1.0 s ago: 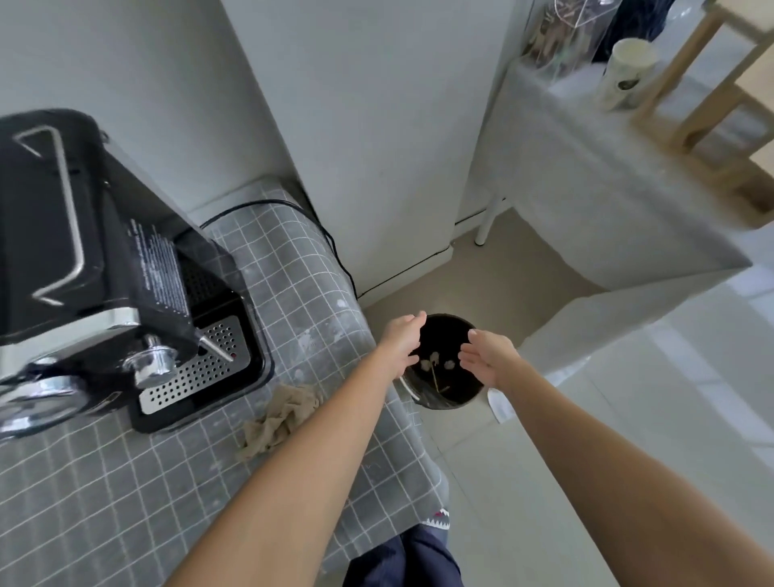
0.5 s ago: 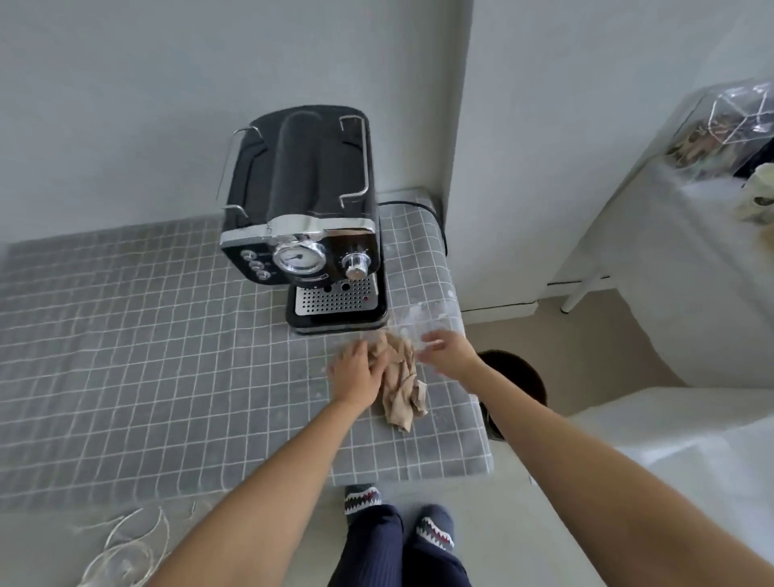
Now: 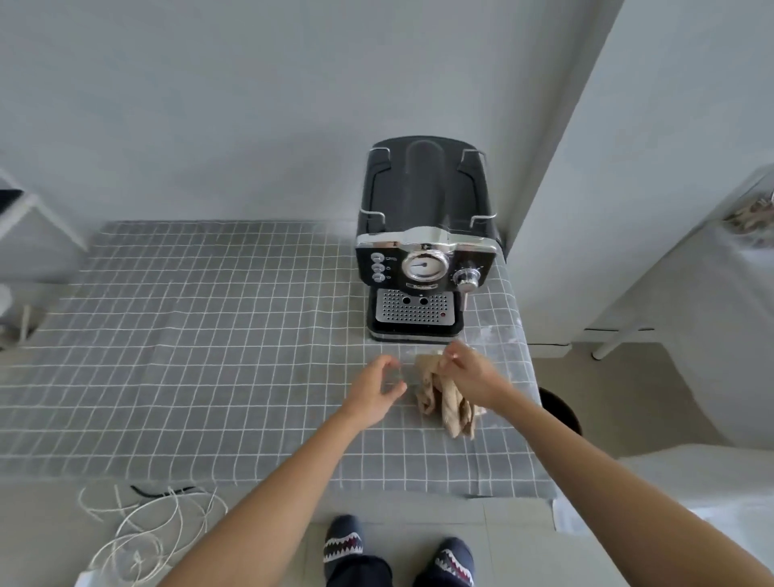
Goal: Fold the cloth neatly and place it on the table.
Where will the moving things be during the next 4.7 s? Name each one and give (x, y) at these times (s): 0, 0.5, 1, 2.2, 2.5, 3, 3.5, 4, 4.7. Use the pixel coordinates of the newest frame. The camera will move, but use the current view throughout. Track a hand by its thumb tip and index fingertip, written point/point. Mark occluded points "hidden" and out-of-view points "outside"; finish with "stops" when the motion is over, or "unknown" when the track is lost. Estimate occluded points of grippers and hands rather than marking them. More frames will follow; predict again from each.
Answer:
beige cloth: (447, 396) (344, 375) (331, 360) (361, 399) (354, 396) (323, 397) (326, 406) (426, 397) (464, 400)
left hand: (408, 387)/(400, 366) (306, 386)/(313, 362) (258, 360)/(264, 363) (427, 373)/(416, 390) (456, 381)/(434, 389) (307, 375)/(297, 367) (352, 383)/(371, 362) (446, 373)/(456, 359) (381, 373)/(383, 347)
right hand: (445, 358)/(446, 364) (351, 339)/(359, 327) (404, 353)/(412, 361) (445, 432)/(450, 426) (422, 420)/(425, 397) (314, 423)/(315, 406) (354, 429)/(358, 433) (468, 417)/(471, 423) (439, 399)/(447, 374)

